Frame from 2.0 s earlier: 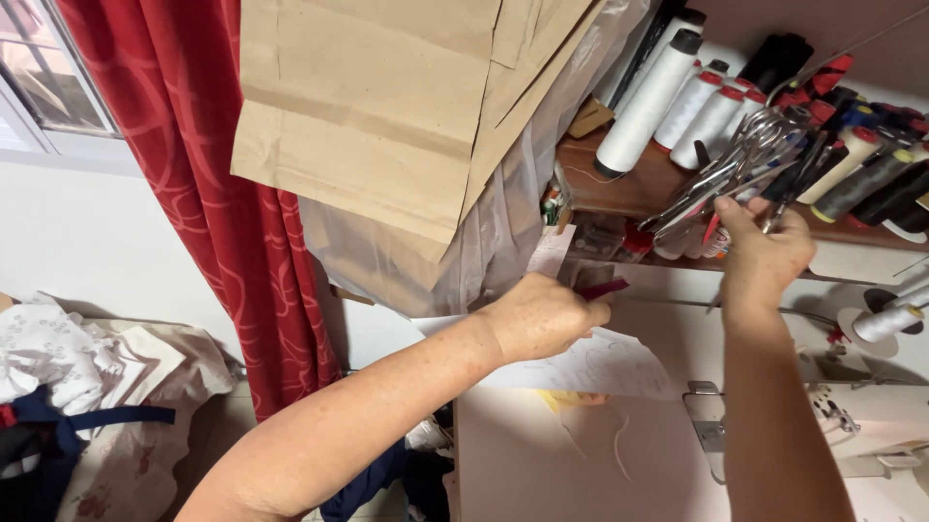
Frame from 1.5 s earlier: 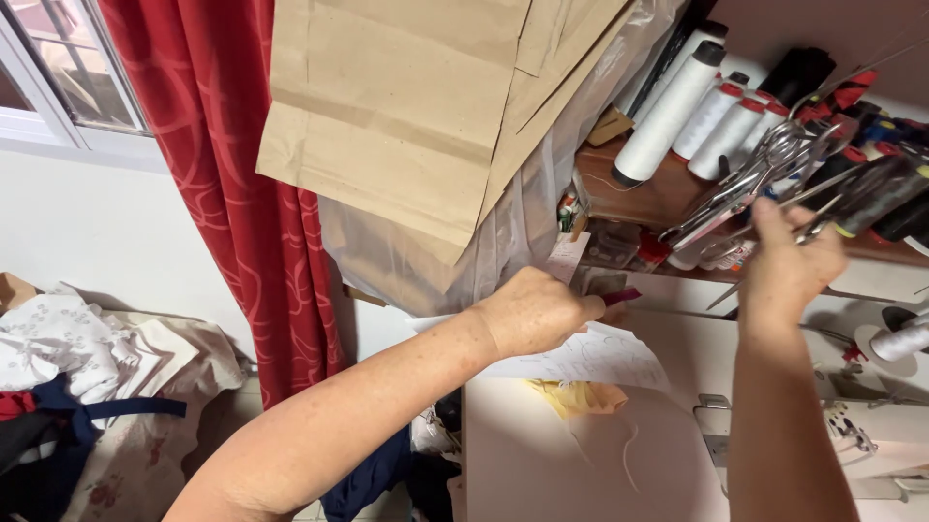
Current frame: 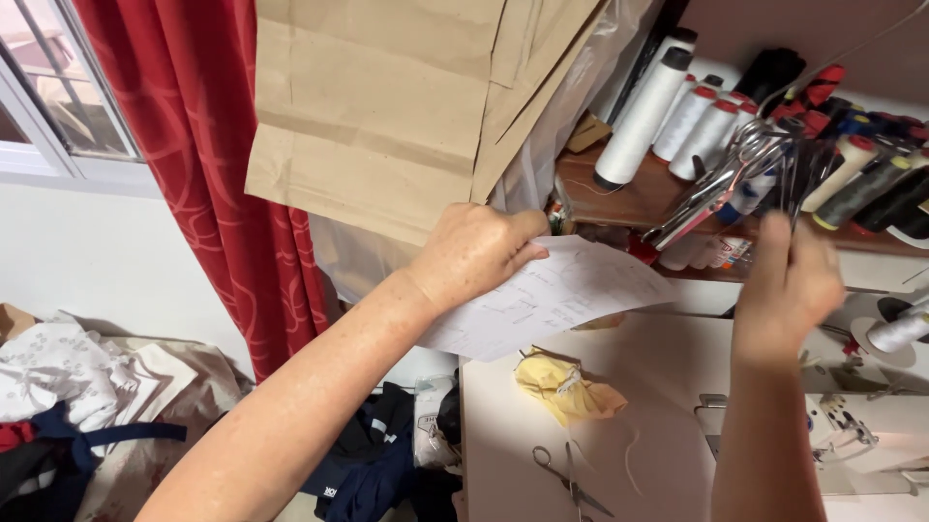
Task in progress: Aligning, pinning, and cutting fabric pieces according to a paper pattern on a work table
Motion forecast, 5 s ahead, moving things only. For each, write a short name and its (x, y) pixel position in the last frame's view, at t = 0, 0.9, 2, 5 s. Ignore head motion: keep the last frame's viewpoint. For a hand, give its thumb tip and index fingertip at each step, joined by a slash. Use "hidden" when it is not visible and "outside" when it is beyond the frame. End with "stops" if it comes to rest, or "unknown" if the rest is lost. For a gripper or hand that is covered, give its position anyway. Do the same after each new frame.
white paper sheet with sketches: (544, 297) (703, 221) (700, 237) hidden
left hand: (546, 250)/(525, 233) (728, 138)/(720, 126) (703, 154)/(661, 154) unknown
right hand: (777, 230)/(762, 243) (830, 146)/(866, 111) (812, 127)/(812, 126) unknown

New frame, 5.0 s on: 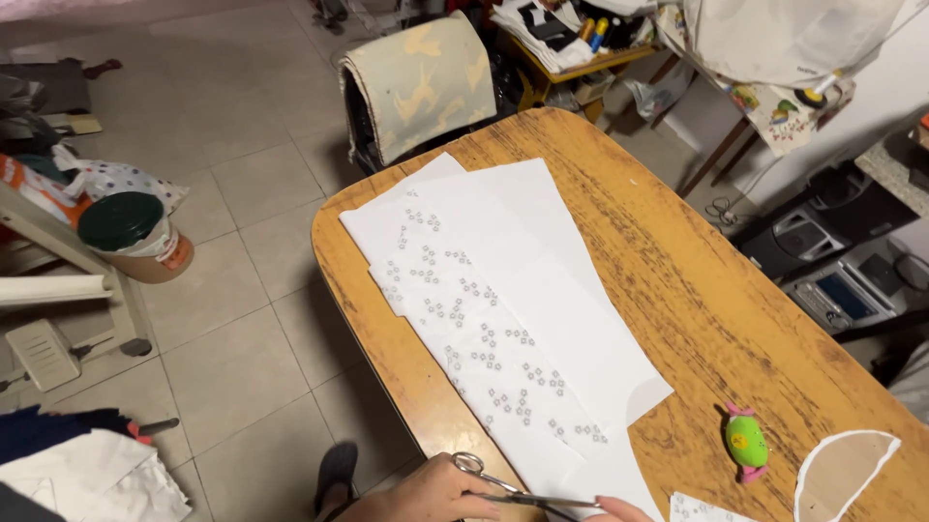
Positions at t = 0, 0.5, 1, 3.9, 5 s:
silver fabric scissors: (515, 493) hidden hidden (632, 457) (632, 457)
long floral fabric piece with neckline: (479, 348) (468, 308) (474, 324) (549, 341) (536, 349)
left hand: (499, 510)/(509, 494) (447, 362)/(467, 343) (414, 219)/(403, 205) (595, 336)/(590, 326) (577, 287)/(605, 302)

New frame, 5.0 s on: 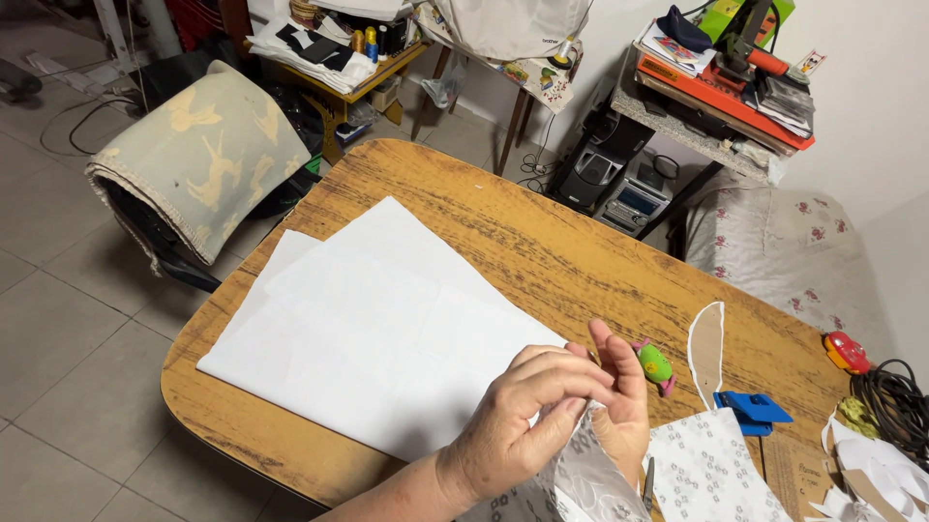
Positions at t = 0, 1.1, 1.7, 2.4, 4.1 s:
silver fabric scissors: (649, 486) (649, 486) (649, 486) (649, 486) outside
long floral fabric piece with neckline: (581, 479) (555, 390) (489, 366) (531, 474) (531, 469)
left hand: (580, 396)/(611, 401) (540, 341)/(546, 327) (355, 269)/(354, 268) (564, 457)/(555, 426) (567, 426)/(571, 426)
right hand: (593, 407)/(611, 344) (533, 429)/(556, 392) (607, 436)/(621, 417) (564, 441)/(565, 437) outside

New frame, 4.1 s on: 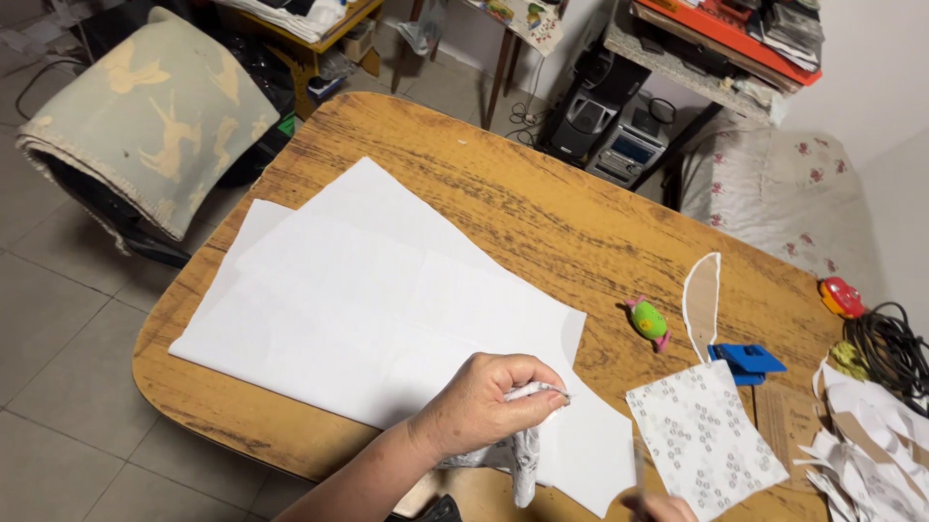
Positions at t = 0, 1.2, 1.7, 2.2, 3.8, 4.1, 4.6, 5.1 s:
silver fabric scissors: (639, 486) (569, 423) (649, 423) (688, 473) (660, 471) stops
long floral fabric piece with neckline: (520, 447) (476, 452) (486, 453) (494, 416) (313, 428) (294, 403) (400, 380) (367, 476)
left hand: (557, 400)/(561, 399) (547, 407)/(558, 409) (556, 408)/(562, 406) (551, 410)/(545, 392) (448, 412)/(457, 395) (417, 406)/(413, 393) (244, 354)/(236, 347) (234, 439)/(264, 430)
right hand: (620, 507)/(610, 492) (549, 497)/(563, 454) (602, 462)/(637, 423) (636, 460)/(678, 462) (476, 428)/(481, 413) (480, 433)/(491, 427) unknown

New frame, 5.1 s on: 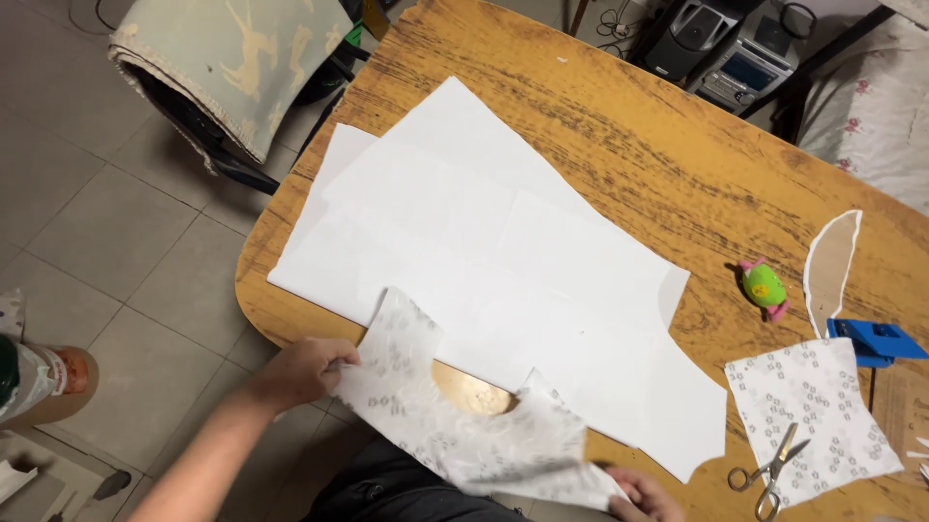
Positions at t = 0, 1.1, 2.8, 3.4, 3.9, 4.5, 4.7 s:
long floral fabric piece with neckline: (472, 435) (430, 388) stops
plain white fabric piece: (479, 290) (483, 275) (537, 345) (516, 343) (518, 334) (519, 340) (529, 338)
left hand: (330, 371)/(356, 365) (360, 211)/(354, 213) (390, 286)/(396, 293) (600, 325)/(593, 318) (600, 312)/(589, 304) (591, 310)/(582, 307) (594, 307)/(587, 302)
right hand: (611, 504)/(607, 475) (656, 334)/(682, 333) (807, 426)/(833, 393) (611, 323)/(615, 312) (592, 350)/(622, 323) (581, 371)/(628, 305) (617, 383)/(622, 319)

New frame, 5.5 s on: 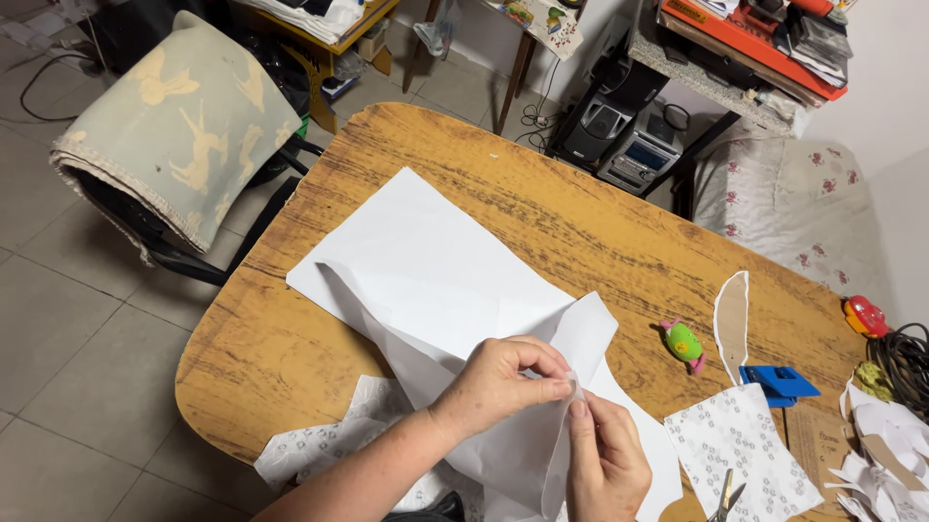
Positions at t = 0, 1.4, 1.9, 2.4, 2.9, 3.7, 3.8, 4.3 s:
plain white fabric piece: (501, 421) (498, 381) (487, 351) (476, 369) (485, 336) (508, 349) (505, 355) (492, 377)
left hand: (569, 388)/(565, 388) (518, 300)/(503, 303) (480, 256)/(462, 257) (521, 288)/(508, 289) (476, 235)/(460, 236) (449, 255)/(435, 250) (443, 260)/(430, 256) (448, 275)/(432, 270)
right hand: (576, 409)/(577, 391) (557, 452)/(570, 407) (578, 484)/(593, 455) (500, 403)/(535, 364) (537, 481)/(540, 472) (602, 462)/(622, 456) (612, 459)/(619, 452) (624, 459)/(621, 453)

